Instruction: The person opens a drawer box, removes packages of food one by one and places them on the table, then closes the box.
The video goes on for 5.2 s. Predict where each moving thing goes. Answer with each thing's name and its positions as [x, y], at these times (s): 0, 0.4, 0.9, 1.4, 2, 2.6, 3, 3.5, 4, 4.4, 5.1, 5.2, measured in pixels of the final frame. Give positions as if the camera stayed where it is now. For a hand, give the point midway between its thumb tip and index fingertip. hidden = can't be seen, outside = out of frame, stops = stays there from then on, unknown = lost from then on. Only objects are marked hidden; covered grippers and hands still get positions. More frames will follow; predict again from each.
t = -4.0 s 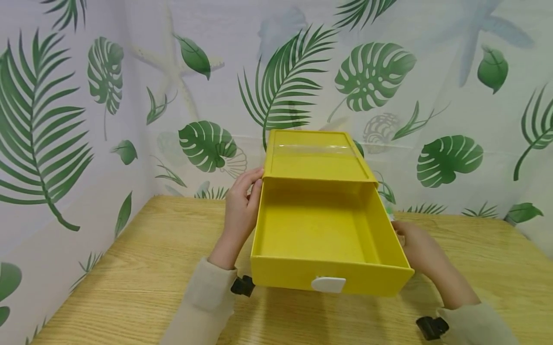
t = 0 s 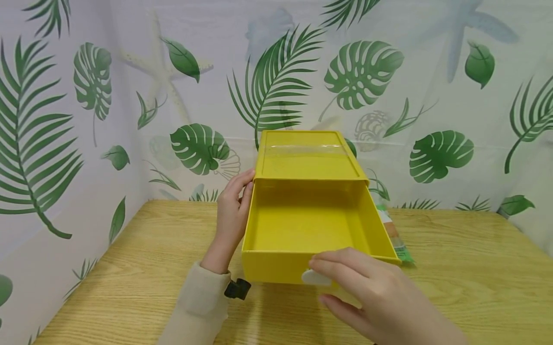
yellow plastic drawer with white tab handle: [314, 235] [315, 230] [314, 222] [312, 213] [312, 208] [312, 204] [311, 202] [310, 200] stops
right hand: [316, 277] [317, 264] [312, 246] [311, 228] [310, 217] [309, 208] stops

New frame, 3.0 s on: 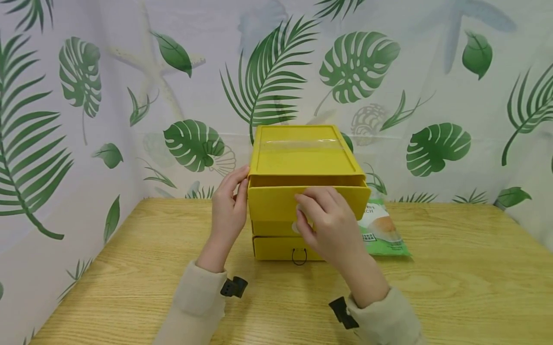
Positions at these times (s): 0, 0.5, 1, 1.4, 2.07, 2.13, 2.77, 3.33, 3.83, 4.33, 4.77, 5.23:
right hand: [304, 201] [303, 201] [302, 202] [302, 201] [302, 202] [302, 202] [302, 202] [302, 202] [300, 205] [298, 209] [299, 214] [300, 218]

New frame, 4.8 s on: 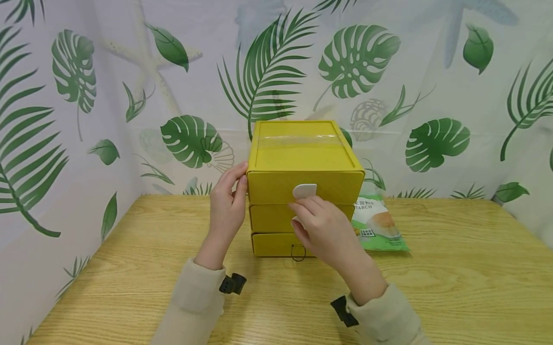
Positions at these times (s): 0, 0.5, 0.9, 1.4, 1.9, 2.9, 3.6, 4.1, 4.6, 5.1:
right hand: [298, 211] [299, 214] [300, 218] [301, 220] [303, 224] [302, 228] [302, 229] [303, 230] stops

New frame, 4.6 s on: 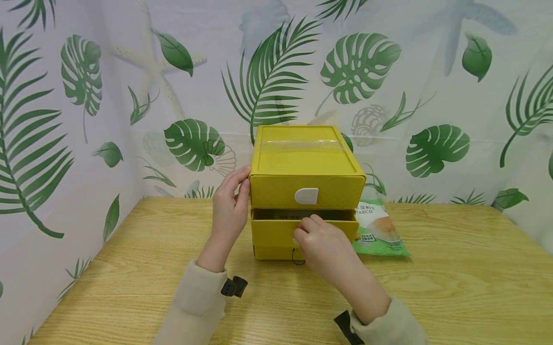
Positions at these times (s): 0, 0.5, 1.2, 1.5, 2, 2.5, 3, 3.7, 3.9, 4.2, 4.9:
yellow plastic drawer with white tab handle: [302, 229] [303, 230] [304, 233] [304, 234] [306, 240] [306, 245] [309, 251] [309, 257] stops
right hand: [307, 234] [306, 236] [308, 240] [309, 242] [311, 250] [313, 260] [316, 272] [314, 283] [314, 284] [313, 286] [310, 276]

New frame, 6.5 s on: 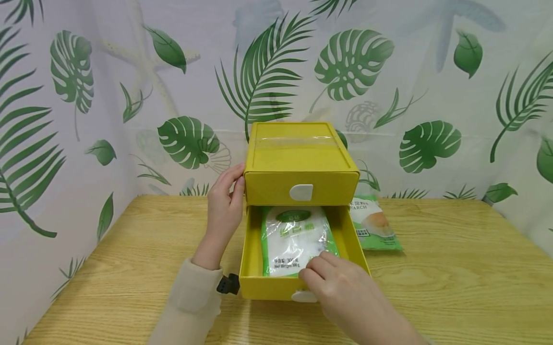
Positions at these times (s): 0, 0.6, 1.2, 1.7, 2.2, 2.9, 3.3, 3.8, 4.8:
green and white plastic food packet: [297, 241] [297, 241] [297, 241] [297, 241] [297, 241] [291, 243] [289, 243] [279, 243] [280, 243]
right hand: [315, 269] [308, 280] [313, 268] [322, 251] [330, 250] [327, 252] [326, 252] [319, 249] [316, 246]

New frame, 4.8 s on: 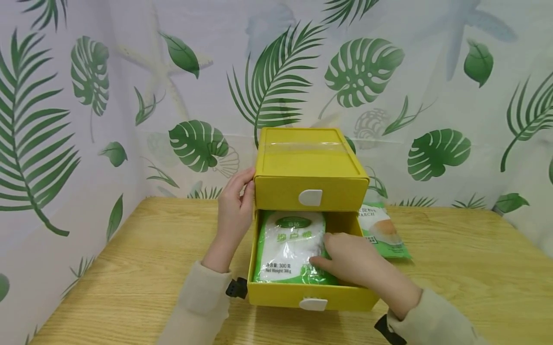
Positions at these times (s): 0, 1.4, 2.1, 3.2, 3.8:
green and white plastic food packet: [294, 247] [296, 247] [302, 245] [321, 250] [371, 242]
right hand: [324, 251] [318, 235] [325, 225] [342, 225] [394, 214]

